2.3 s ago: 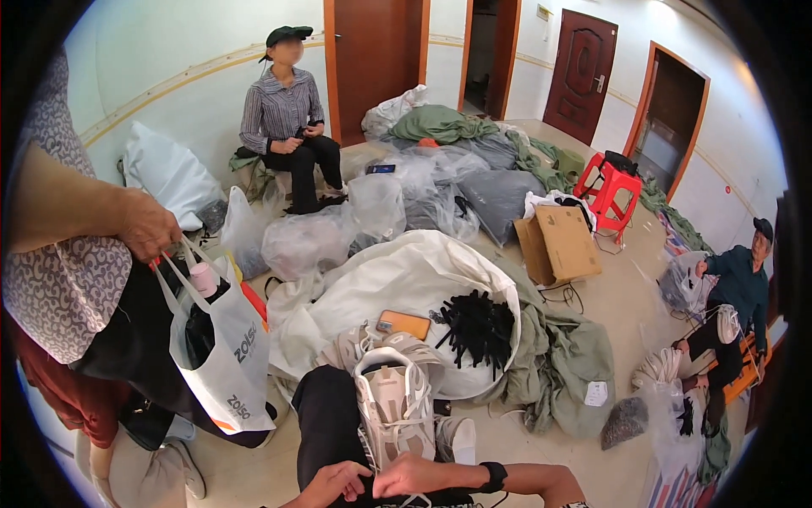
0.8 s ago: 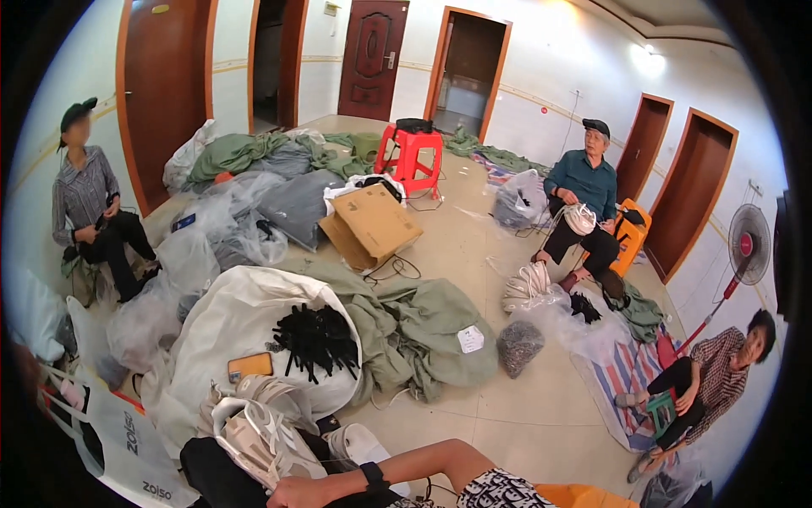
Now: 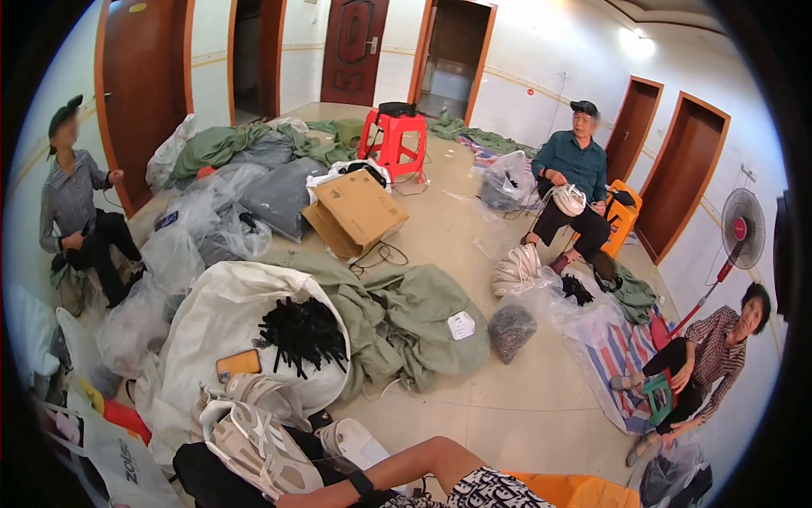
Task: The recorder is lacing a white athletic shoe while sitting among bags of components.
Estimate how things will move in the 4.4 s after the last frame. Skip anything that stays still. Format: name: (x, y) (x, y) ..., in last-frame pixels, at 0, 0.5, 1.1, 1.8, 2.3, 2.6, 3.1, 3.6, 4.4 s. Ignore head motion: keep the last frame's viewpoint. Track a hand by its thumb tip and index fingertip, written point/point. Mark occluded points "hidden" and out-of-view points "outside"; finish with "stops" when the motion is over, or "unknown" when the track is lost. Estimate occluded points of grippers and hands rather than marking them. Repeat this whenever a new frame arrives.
white flat shoelace: (266, 467) (270, 465) (262, 457) (246, 445) (250, 454) (250, 458) (248, 466) (260, 465) (256, 472)
left hand: outside outside (152, 474)/(142, 459) (229, 478)/(228, 474) (232, 477)/(233, 478) (236, 481)/(233, 488) (240, 484)/(236, 490) (256, 477)/(250, 481) (250, 480)/(246, 487)
right hand: outside outside outside (257, 490)/(257, 482) (260, 484)/(261, 478) (261, 486)/(259, 479) (262, 487)/(258, 478) (282, 475)/(271, 464) (264, 472)/(259, 465)

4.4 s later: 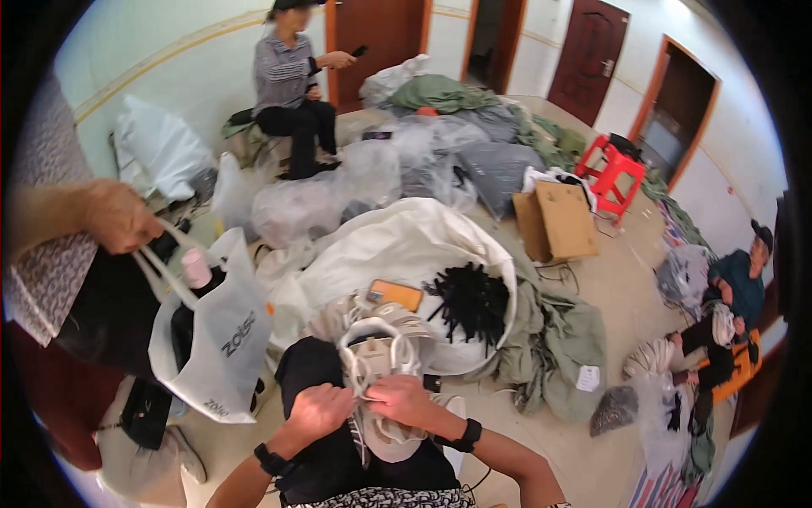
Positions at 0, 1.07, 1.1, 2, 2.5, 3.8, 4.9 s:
white and beige athletic shoe: (383, 390) (358, 380) (356, 378) (357, 387) (370, 387) (376, 394) (384, 393)
white flat shoelace: (364, 400) (340, 385) (337, 384) (339, 392) (351, 393) (352, 400) (380, 394)
left hand: (352, 403)/(344, 408) (467, 457)/(481, 440) (464, 448)/(478, 431) (431, 433)/(459, 422) (469, 458)/(496, 451) (488, 458)/(500, 446) (363, 408)/(367, 387)
right hand: (371, 403)/(372, 395) (331, 338)/(337, 337) (331, 336)/(336, 335) (325, 349)/(331, 346) (335, 344)/(341, 343) (332, 349)/(342, 345) (388, 382)/(386, 372)

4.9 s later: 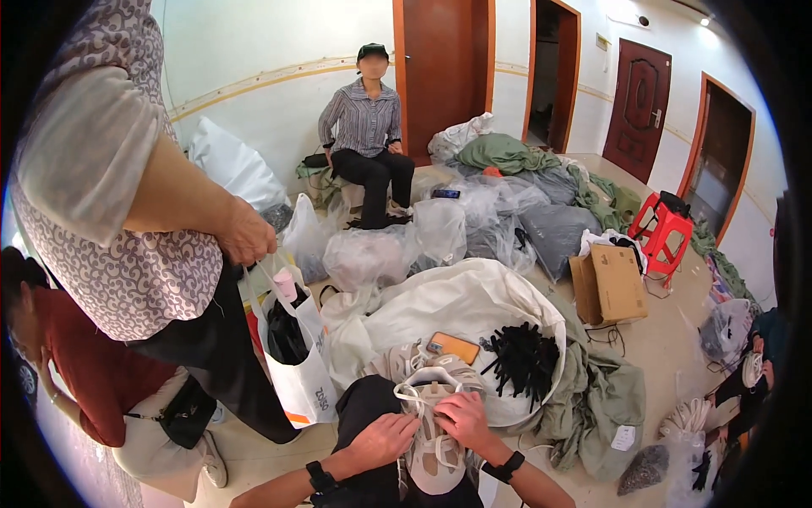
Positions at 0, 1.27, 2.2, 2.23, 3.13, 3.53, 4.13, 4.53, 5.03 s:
white and beige athletic shoe: (431, 429) (438, 431) (441, 436) (440, 436) (447, 440) (439, 439) (434, 431) stops
white flat shoelace: (429, 429) (438, 431) (440, 438) (439, 438) (438, 419) (459, 405) (431, 438) (420, 435) (434, 435)
left hand: (410, 441)/(418, 422) (409, 440)/(420, 423) (426, 439)/(439, 427) (424, 439)/(437, 428) (412, 439)/(421, 433) (407, 443)/(415, 434) (413, 428)/(422, 423) (391, 399)/(395, 394) (408, 433)/(413, 423)
right hand: (437, 420)/(437, 410) (449, 439)/(446, 424) (446, 441)/(446, 433) (446, 442)/(445, 434) (444, 422)/(437, 415) (455, 373)/(449, 354) (479, 424)/(476, 404) (466, 427)/(461, 423) (461, 422)/(454, 412)

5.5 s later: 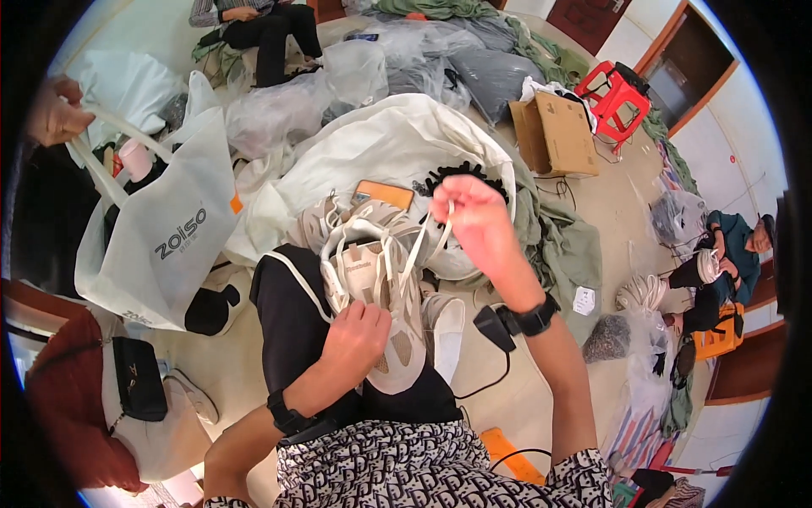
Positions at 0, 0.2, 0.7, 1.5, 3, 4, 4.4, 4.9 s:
white flat shoelace: (412, 258) (415, 244) (387, 269) (375, 272) (374, 271) (372, 277) (366, 284) (384, 315)
left hand: (372, 332)/(374, 325) (381, 332)/(384, 326) (366, 326)/(367, 325) (370, 318)/(373, 310) (367, 320)/(369, 316) (370, 323)/(376, 310) (359, 318)/(361, 309) (368, 321)/(375, 308)
right hand: (447, 217)/(439, 184) (436, 182)/(428, 154) (395, 212)/(385, 195) (369, 308)/(372, 303) (360, 313)/(369, 308) (361, 311)/(348, 295) (360, 307)/(353, 287) (409, 317)/(396, 301)

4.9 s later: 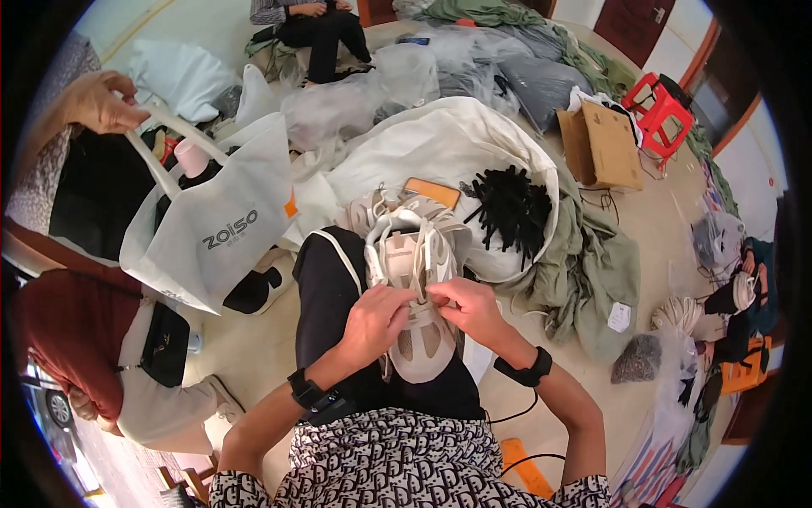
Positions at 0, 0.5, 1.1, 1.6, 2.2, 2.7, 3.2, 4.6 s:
white flat shoelace: (419, 302) (414, 297) (419, 293) (422, 294) (412, 299) (418, 306) (427, 320) (428, 356)
left hand: (403, 307)/(410, 295) (403, 308)/(406, 289) (412, 305)/(414, 282) (406, 313)/(410, 289) (397, 317)/(403, 296) (399, 320)/(409, 303) (402, 329)/(415, 313) (422, 381)/(420, 371)
right hand: (442, 307)/(431, 289) (434, 310)/(421, 298) (446, 306)/(432, 297) (440, 306)/(425, 300) (425, 310)/(419, 303) (432, 329)/(428, 319) (448, 350)/(443, 339) (447, 362)/(449, 355)

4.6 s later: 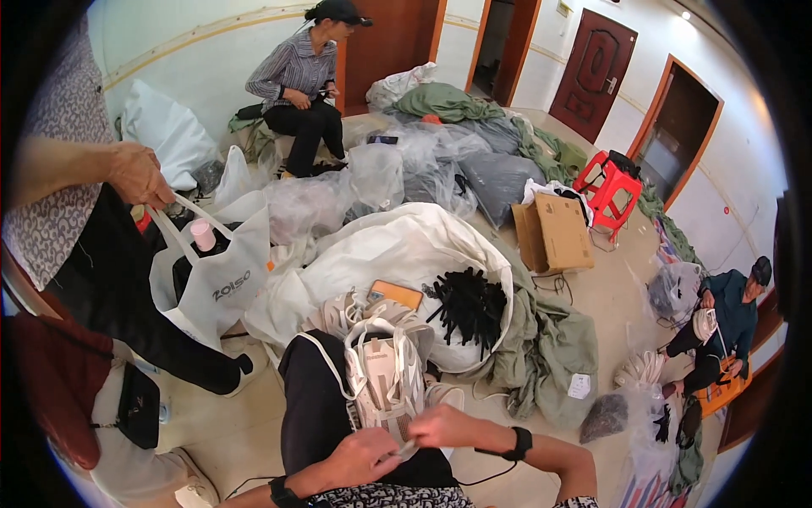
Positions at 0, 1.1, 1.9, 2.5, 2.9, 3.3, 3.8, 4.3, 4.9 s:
white and beige athletic shoe: (386, 384) (386, 384) (386, 384) (386, 384) (386, 384) (389, 387) (388, 383) (396, 383) (403, 377)
white flat shoelace: (401, 438) (404, 443) (403, 442) (412, 459) (426, 454) (398, 399) (420, 412) (421, 413) (422, 395)
left hand: (398, 459)/(396, 451) outside (403, 463)/(410, 469) outside (417, 460)/(423, 433) (378, 388)/(382, 380) (409, 424)/(416, 408) (403, 413)/(406, 396) (408, 414)/(412, 400)
right hand: (418, 443)/(419, 436) (423, 441)/(417, 436) (417, 506)/(411, 500) (428, 488)/(437, 477) outside/(447, 498) (430, 451)/(428, 433) (424, 409)/(414, 401) (426, 404)/(431, 408) (422, 372)/(425, 380)

